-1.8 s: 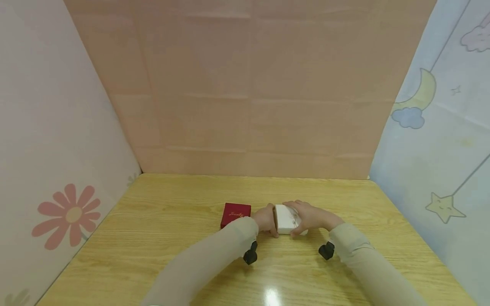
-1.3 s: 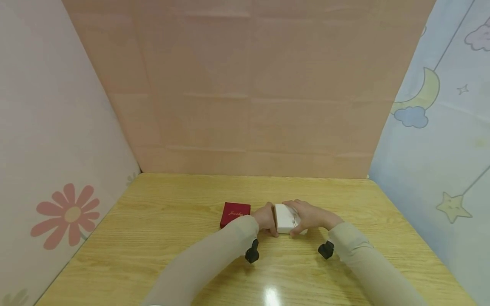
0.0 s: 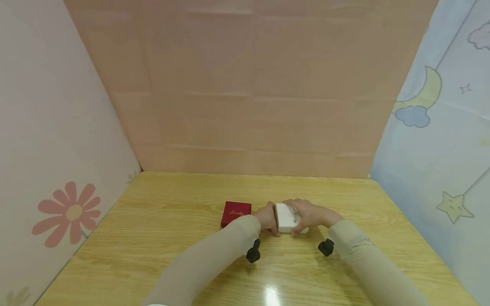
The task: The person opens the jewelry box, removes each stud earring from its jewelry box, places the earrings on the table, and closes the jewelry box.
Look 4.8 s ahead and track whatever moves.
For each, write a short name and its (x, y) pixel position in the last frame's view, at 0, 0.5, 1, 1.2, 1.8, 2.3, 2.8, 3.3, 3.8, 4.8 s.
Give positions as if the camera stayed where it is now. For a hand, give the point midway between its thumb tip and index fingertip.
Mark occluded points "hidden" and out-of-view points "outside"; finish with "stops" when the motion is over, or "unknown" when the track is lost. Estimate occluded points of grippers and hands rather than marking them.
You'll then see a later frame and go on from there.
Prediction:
right hand: (291, 219) (285, 219) (281, 218) (280, 219) (281, 218) (281, 219) (280, 218) (280, 217) (281, 216) (283, 212)

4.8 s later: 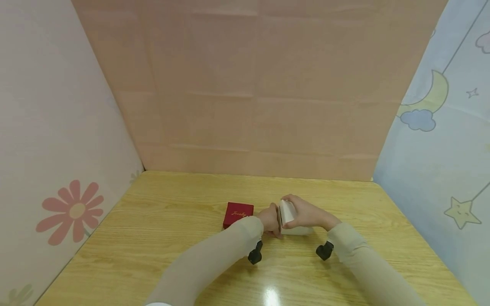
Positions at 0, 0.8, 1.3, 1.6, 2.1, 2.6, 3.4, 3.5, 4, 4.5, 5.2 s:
white jewelry box lid: (295, 212) (314, 202) (328, 199) (325, 205) stops
right hand: (287, 214) (307, 199) (321, 194) (319, 200) (316, 203) (315, 202) (307, 195) (304, 199) (300, 207) (299, 214) (300, 217)

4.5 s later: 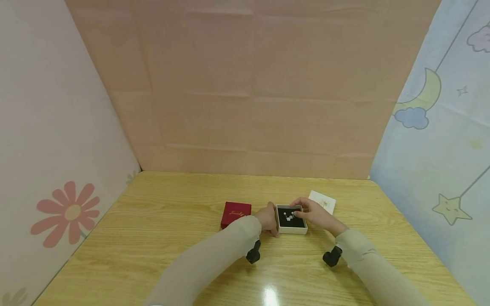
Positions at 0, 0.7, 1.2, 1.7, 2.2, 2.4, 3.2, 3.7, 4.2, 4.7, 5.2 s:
small white earring: (292, 216) (292, 216) (291, 216) (291, 215) (291, 215) (291, 215) (292, 214) (292, 212) (294, 209) (302, 210) (310, 216)
right hand: (297, 212) (297, 215) (296, 216) (296, 216) (297, 216) (297, 215) (298, 215) (299, 212) (302, 209) (310, 210) (318, 217)

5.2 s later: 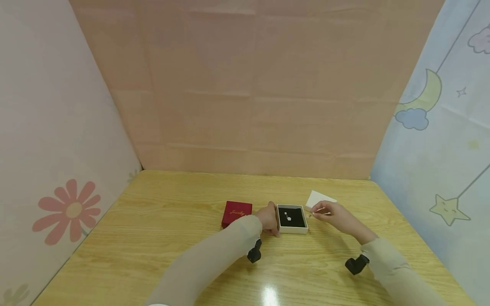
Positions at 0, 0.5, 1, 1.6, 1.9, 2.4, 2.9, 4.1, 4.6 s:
small white earring: (309, 215) (310, 225) (309, 227) (309, 227) (309, 227) (309, 228) (308, 228) (308, 228) hidden
right hand: (318, 216) (316, 227) (314, 229) (314, 228) (314, 228) (313, 228) (312, 229) (298, 207) (289, 216)

